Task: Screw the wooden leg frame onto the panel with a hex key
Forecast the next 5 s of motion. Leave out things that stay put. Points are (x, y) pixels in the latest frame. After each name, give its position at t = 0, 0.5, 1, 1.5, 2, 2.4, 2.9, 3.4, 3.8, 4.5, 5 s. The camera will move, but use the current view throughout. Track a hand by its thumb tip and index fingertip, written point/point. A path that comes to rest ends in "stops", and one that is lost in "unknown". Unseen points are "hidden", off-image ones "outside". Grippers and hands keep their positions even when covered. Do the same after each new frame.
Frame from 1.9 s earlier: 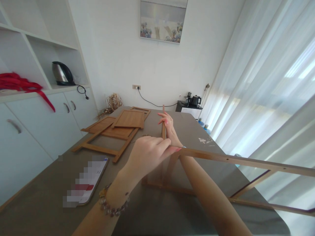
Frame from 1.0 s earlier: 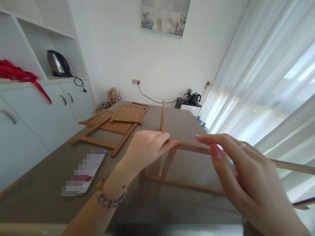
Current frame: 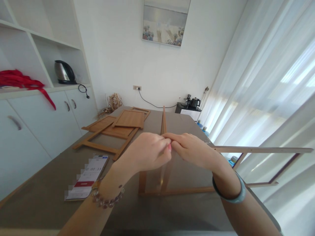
long wooden leg frame: (217, 149) (217, 153) (219, 153) (224, 154) (222, 153) (221, 151) (222, 150) (223, 155) (234, 156) stops
wooden shelf panel: (164, 128) (165, 126) (162, 128) (164, 129) (166, 127) (166, 124) (170, 126) (171, 127) (169, 122) (172, 122) (168, 121)
left hand: (168, 145)/(162, 153) (168, 141)/(161, 148) (170, 142)/(161, 148) (174, 146)/(162, 151) (175, 139)/(159, 152) (176, 135)/(160, 153) (178, 142)/(165, 150) (179, 149)/(167, 148) (183, 151)/(170, 149) (170, 153)/(171, 145) (176, 157)/(158, 151)
right hand: (173, 141)/(163, 145) (172, 144)/(163, 134) (173, 149)/(169, 136) (175, 152)/(187, 153) (173, 150)/(175, 140) (170, 152)/(167, 140) (171, 150)/(170, 147) (183, 148)/(165, 140) (165, 135)/(170, 141) (171, 137)/(167, 137) (166, 135)/(164, 137)

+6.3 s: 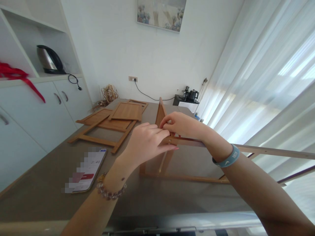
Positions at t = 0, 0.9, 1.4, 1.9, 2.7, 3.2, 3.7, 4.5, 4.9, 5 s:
long wooden leg frame: (238, 148) (234, 146) (228, 145) (225, 144) (222, 144) (227, 143) (229, 144) (222, 144) stops
wooden shelf panel: (160, 117) (162, 117) (164, 116) (164, 115) (168, 116) (163, 115) (163, 118) (163, 118) (162, 121) (161, 121)
left hand: (177, 147)/(164, 139) (178, 147)/(165, 138) (178, 146)/(167, 137) (177, 145)/(166, 137) (170, 137)/(164, 141) (174, 141)/(163, 141) (173, 141)/(164, 141) (156, 138)/(160, 133) (138, 127)/(135, 125) (141, 128)/(138, 125)
right hand: (166, 128)/(162, 133) (169, 128)/(165, 132) (169, 132)/(167, 135) (165, 135)/(167, 137) (167, 133)/(169, 137) (160, 131)/(160, 127) (159, 131)/(165, 126) (166, 133)/(168, 136) (168, 131)/(168, 135) (168, 131)/(169, 135)

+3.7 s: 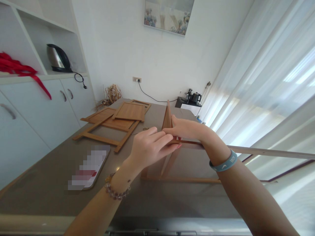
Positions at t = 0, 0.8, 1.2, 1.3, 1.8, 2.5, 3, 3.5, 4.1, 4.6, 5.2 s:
long wooden leg frame: (234, 149) (226, 149) (225, 149) (225, 149) (225, 148) (222, 147) (223, 147) (223, 148) stops
small metal screw: hidden hidden hidden hidden hidden hidden hidden (141, 113) (176, 157) (177, 149) (177, 148)
left hand: (177, 144)/(168, 143) (161, 139)/(165, 135) (141, 127)/(138, 125) (144, 129)/(141, 125) (146, 130)/(144, 126) unknown
right hand: (163, 133)/(169, 127) (170, 135)/(171, 138) (171, 133)/(172, 137) (172, 133)/(172, 138) (174, 133)/(171, 137) (172, 133)/(170, 137) (171, 132)/(170, 137) (169, 131)/(170, 137) unknown

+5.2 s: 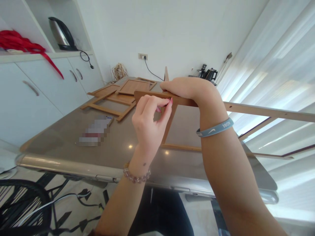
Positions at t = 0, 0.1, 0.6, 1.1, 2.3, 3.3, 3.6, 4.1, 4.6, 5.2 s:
long wooden leg frame: (231, 107) (231, 107) (231, 107) (229, 106) (229, 106) (230, 106) (229, 105) (235, 107) (248, 107) (267, 106)
wooden shelf panel: (166, 78) (166, 79) (166, 78) (166, 78) (167, 79) (164, 78) (164, 78) (165, 78) (162, 76) (158, 75)
left hand: (169, 102)/(168, 108) (172, 103)/(169, 108) (173, 108)/(175, 105) (170, 105)/(172, 105) (170, 104)/(172, 107) (171, 98)/(167, 103) (171, 98)/(160, 89) (171, 98)/(164, 95) (171, 99)/(162, 97) (172, 98)/(162, 97)
right hand: (165, 88)/(170, 98) (165, 88)/(170, 98) (165, 88)/(168, 97) (166, 89)/(168, 99) (166, 89)/(168, 96) (165, 88)/(167, 98) (159, 89)/(164, 98) (165, 91)/(166, 98) unknown

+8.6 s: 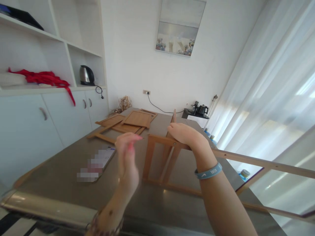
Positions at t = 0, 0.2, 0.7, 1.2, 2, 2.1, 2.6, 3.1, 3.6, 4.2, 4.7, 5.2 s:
wooden shelf panel: (172, 122) (169, 131) (169, 129) (170, 130) (172, 121) stops
small metal hex key: hidden hidden hidden hidden (151, 151) (153, 154) (166, 169) (173, 155) (170, 158) (173, 146) (176, 148) (174, 147)
left hand: (137, 152)/(143, 145) (140, 133)/(139, 130) unknown
right hand: (172, 130)/(171, 135) (174, 131)/(171, 136) (174, 131)/(172, 135) (172, 129)/(171, 134) (172, 132)/(171, 134) (172, 131)/(171, 134) (172, 131)/(171, 134) (172, 132)/(170, 134) (172, 132)/(170, 134) (173, 132)/(170, 133) (175, 137)/(171, 135) (173, 134)/(171, 135)

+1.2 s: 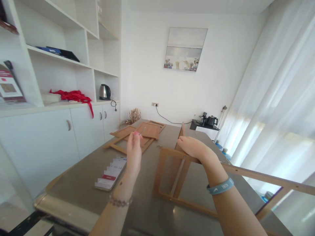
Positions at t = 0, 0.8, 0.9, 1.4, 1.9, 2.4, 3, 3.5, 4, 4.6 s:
wooden shelf panel: (179, 143) (181, 135) stops
small metal hex key: hidden (165, 163) (166, 166) (177, 182) (183, 168) (180, 171) (183, 160) (186, 161) (184, 160) (183, 159)
left hand: (136, 132)/(142, 138) (165, 167)/(167, 152) (172, 173)/(169, 155) (176, 173)/(174, 180) (177, 169)/(180, 167) (175, 168)/(171, 158) (182, 163)/(185, 170) (186, 165)/(184, 164) (184, 163)/(186, 174) (182, 160)/(185, 170)
right hand: (182, 143)/(180, 147) (182, 145)/(180, 147) (182, 145)/(180, 147) (181, 144)/(180, 147) (182, 146)/(179, 147) (182, 145)/(179, 147) (182, 145)/(179, 147) (184, 151)/(181, 149) (183, 148)/(180, 148) (183, 147)/(181, 149)

